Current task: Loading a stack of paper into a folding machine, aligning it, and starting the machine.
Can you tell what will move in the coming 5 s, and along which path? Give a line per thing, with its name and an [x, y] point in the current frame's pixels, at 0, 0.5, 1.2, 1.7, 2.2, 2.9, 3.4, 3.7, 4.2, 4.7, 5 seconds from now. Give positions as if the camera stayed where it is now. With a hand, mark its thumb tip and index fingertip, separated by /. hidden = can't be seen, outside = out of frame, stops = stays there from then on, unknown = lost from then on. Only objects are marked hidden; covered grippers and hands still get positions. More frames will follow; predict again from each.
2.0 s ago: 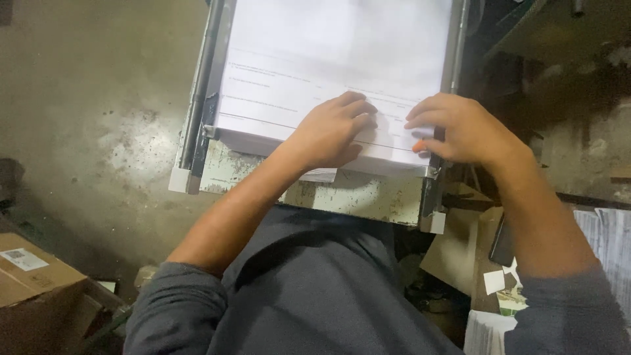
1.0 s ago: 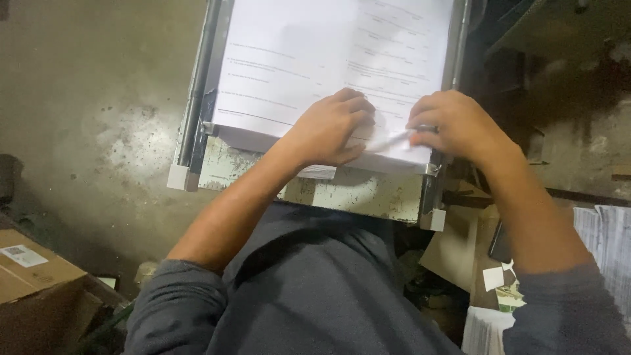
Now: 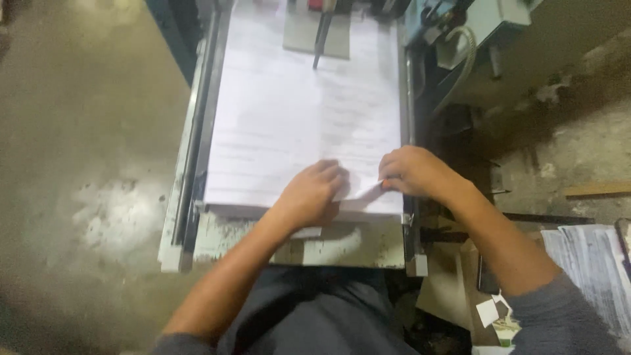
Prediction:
printed white paper sheets: [310, 110] [304, 97] [310, 114] [318, 151] [317, 152] [309, 162] stops
left hand: [336, 205]/[342, 184] [339, 191]/[340, 177] [346, 200]/[348, 181] [354, 218]/[353, 200] [343, 211]/[351, 200] [332, 205]/[345, 197] [349, 220]/[346, 201] [341, 212]/[348, 197] [353, 217]/[349, 201] [336, 209]/[350, 194] [349, 216]/[349, 193]

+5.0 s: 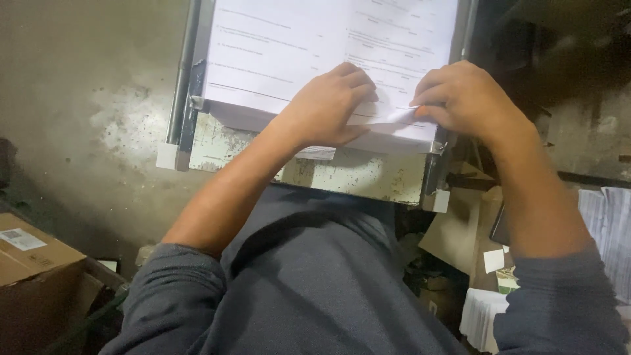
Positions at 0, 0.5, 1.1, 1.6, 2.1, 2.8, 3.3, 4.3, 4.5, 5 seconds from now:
right hand: [415, 113]/[416, 110] [416, 133]/[418, 114] [420, 131]/[415, 107] [419, 110]/[418, 107] [417, 115]/[421, 108] [419, 126]/[419, 109] [422, 114]/[419, 105] [425, 131]/[422, 111] [421, 115]/[423, 106] [422, 126]/[423, 108]

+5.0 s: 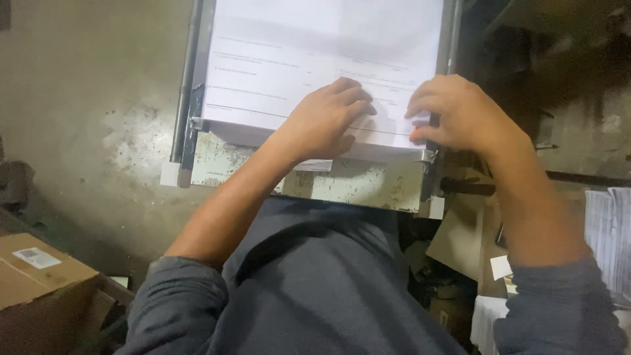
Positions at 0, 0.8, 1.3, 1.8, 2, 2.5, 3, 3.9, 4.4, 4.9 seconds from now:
printed white paper sheets: [321, 63] [325, 58] [326, 44] [324, 56] [326, 51] [326, 55] [325, 56] [326, 60] [326, 64] [327, 71]
left hand: [347, 138]/[365, 115] [351, 137]/[368, 112] [347, 138]/[366, 115] [353, 143]/[367, 113] [347, 135]/[368, 112] [358, 143]/[368, 112] [353, 143]/[366, 114] [348, 135]/[367, 112] [362, 141]/[369, 111] [351, 130]/[368, 111]
right hand: [411, 134]/[411, 117] [408, 142]/[410, 117] [412, 118]/[410, 114] [406, 123]/[410, 115] [409, 119]/[411, 114] [406, 126]/[408, 113] [409, 124]/[411, 113] [407, 133]/[409, 115] [406, 121]/[408, 118] [410, 136]/[408, 120]

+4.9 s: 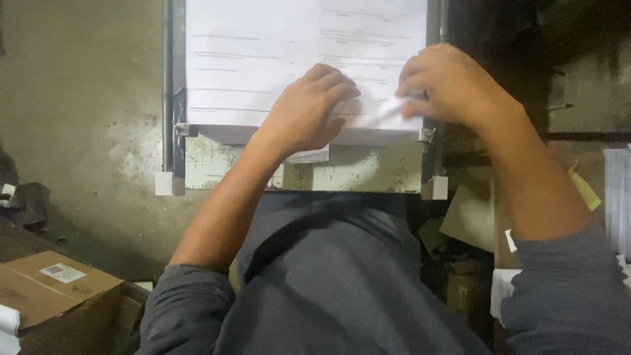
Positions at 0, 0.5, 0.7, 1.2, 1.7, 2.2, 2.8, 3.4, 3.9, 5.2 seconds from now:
printed white paper sheets: [306, 59] [311, 62] [311, 57] [305, 54] [295, 73] [298, 74] [299, 74] [300, 73] [298, 69] [300, 63]
left hand: [337, 119]/[353, 97] [341, 116]/[358, 89] [339, 116]/[355, 90] [340, 116]/[355, 90] [341, 128]/[345, 96] [330, 119]/[348, 97] [335, 124]/[349, 96] [348, 128]/[353, 99] [333, 121]/[350, 96] [345, 132]/[353, 93]
right hand: [402, 118]/[399, 100] [408, 125]/[405, 102] [402, 111]/[402, 100] [401, 111]/[400, 90] [403, 123]/[396, 98] [394, 101]/[395, 95] [390, 97]/[394, 93] [390, 100]/[393, 94] [396, 117]/[396, 100] [391, 102]/[392, 97]

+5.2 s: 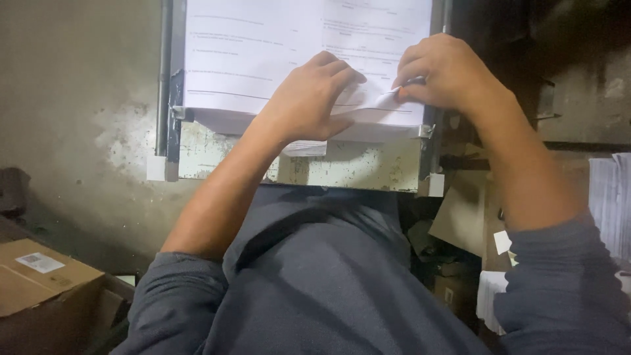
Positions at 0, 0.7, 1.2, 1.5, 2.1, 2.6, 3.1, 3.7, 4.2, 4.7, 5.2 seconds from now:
left hand: [350, 122]/[360, 83] [357, 121]/[359, 82] [340, 103]/[360, 79] [351, 120]/[359, 80] [344, 115]/[360, 81] [335, 101]/[359, 83] [338, 111]/[361, 82] [350, 124]/[361, 81] [344, 115]/[359, 83] [344, 115]/[360, 82] [356, 118]/[361, 82]
right hand: [396, 96]/[397, 91] [392, 98]/[396, 91] [404, 118]/[400, 95] [394, 97]/[398, 92] [398, 104]/[399, 95] [405, 120]/[402, 97] [399, 98]/[402, 95] [399, 98]/[401, 92] [394, 105]/[397, 97] [402, 120]/[398, 91] [394, 101]/[397, 93]

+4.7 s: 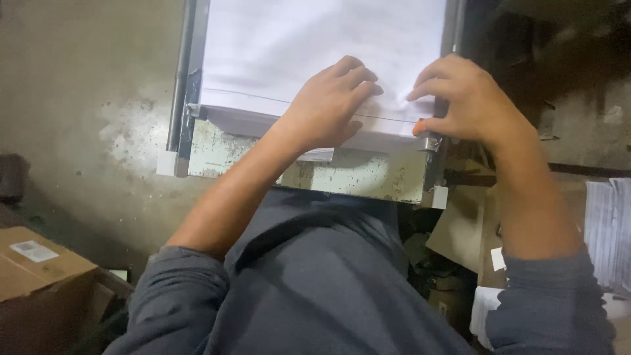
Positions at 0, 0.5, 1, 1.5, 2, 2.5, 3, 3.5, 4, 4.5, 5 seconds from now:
printed white paper sheets: [323, 53] [324, 52] [320, 48] [321, 47] [322, 49] [325, 39] [326, 33] [327, 33] [324, 44] stops
right hand: [413, 130]/[411, 102] [405, 112]/[409, 104] [411, 128]/[410, 112] [411, 124]/[408, 101] [405, 107]/[409, 98] [410, 114]/[408, 102] [413, 130]/[411, 103] [410, 108]/[409, 97] [407, 109]/[410, 103] [411, 133]/[411, 108] [410, 126]/[411, 108]

